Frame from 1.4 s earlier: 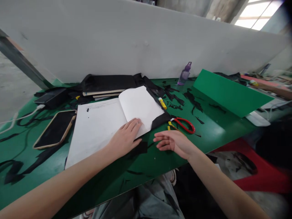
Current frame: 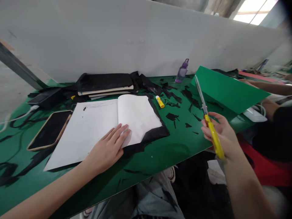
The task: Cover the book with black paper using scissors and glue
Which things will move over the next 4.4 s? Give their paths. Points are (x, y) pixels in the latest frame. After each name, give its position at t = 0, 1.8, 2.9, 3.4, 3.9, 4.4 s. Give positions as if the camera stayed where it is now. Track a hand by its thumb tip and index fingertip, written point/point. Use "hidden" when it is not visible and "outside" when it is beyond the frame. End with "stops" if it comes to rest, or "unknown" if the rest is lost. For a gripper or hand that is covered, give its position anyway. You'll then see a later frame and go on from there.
red and yellow handled scissors: (208, 120) (188, 117) (179, 113) (176, 116) (169, 116) (165, 117)
left hand: (120, 145)/(130, 131) (148, 134)/(147, 135) (148, 134)/(146, 135) (147, 135)/(146, 135) (146, 133)/(147, 133) (146, 132)/(147, 133)
right hand: (199, 130)/(209, 115) (188, 126)/(191, 118) (182, 119)/(182, 111) (181, 121)/(176, 111) (180, 114)/(167, 113) (176, 114)/(164, 115)

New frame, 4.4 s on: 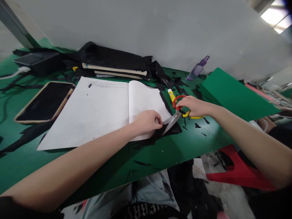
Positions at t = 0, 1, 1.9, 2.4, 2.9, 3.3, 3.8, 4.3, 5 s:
red and yellow handled scissors: (180, 113) (182, 115) (176, 119) (177, 120) (178, 121) (175, 122) stops
right hand: (191, 113)/(178, 111) (185, 118)/(184, 114) (180, 121)/(177, 117) (183, 117)/(181, 118) (181, 125)/(180, 118) (179, 124)/(176, 119) (178, 123)/(176, 120) (177, 121)/(175, 120) (180, 121)/(178, 123)

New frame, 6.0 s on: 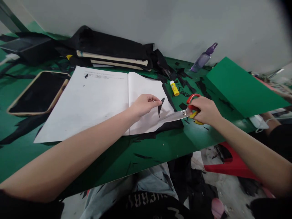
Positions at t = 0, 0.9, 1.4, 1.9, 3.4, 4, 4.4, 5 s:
red and yellow handled scissors: (188, 113) (218, 114) (202, 115) (199, 110) (184, 110) (184, 111) (184, 111) (187, 106)
left hand: (163, 103)/(160, 105) (180, 141)/(186, 134) (186, 162)/(184, 142) (168, 122)/(164, 120) (168, 118)/(166, 121) (167, 115)/(166, 117) (167, 112)/(165, 112) (164, 100)/(161, 105)
right hand: (191, 111)/(192, 112) (207, 118)/(217, 121) (198, 120)/(204, 112) (199, 117)/(200, 108) (194, 112)/(183, 108) (192, 113)/(183, 109) (191, 113)/(183, 110) (192, 109)/(188, 107)

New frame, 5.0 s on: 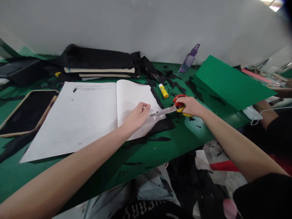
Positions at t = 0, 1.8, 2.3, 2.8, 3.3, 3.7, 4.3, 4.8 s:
book with black paper cover: (111, 115) (111, 115) (111, 115) (111, 115) (111, 117) (111, 117) (113, 118) (92, 99)
red and yellow handled scissors: (176, 107) (176, 93) (177, 92) (178, 92) (177, 97) stops
right hand: (181, 110)/(178, 107) (175, 99)/(179, 93) (176, 99)/(180, 93) (177, 99)/(181, 92) (178, 100)/(182, 100) (180, 100)/(185, 100) (179, 100)/(185, 97) (181, 97)/(187, 90)

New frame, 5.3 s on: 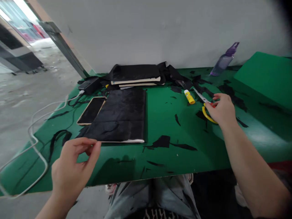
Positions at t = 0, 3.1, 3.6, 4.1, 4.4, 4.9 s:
book with black paper cover: (120, 117) (145, 111) (143, 111) (141, 115) (143, 116) (145, 119)
right hand: (206, 104)/(213, 97) (170, 136)/(171, 113) (164, 91)/(163, 93) unknown

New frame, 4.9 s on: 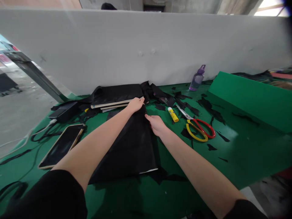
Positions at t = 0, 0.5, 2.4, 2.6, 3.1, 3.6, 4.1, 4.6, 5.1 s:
book with black paper cover: (130, 145) (129, 147) (134, 144) (133, 143) (127, 146) (122, 146) (119, 148) (118, 146) (119, 145)
right hand: (145, 115)/(143, 117) (144, 118)/(142, 117) (146, 163)/(158, 159) (147, 162)/(160, 168) (156, 141)/(156, 140) (139, 177)/(138, 172) (130, 175)/(131, 174) (128, 177)/(127, 181) (123, 183)/(121, 185)

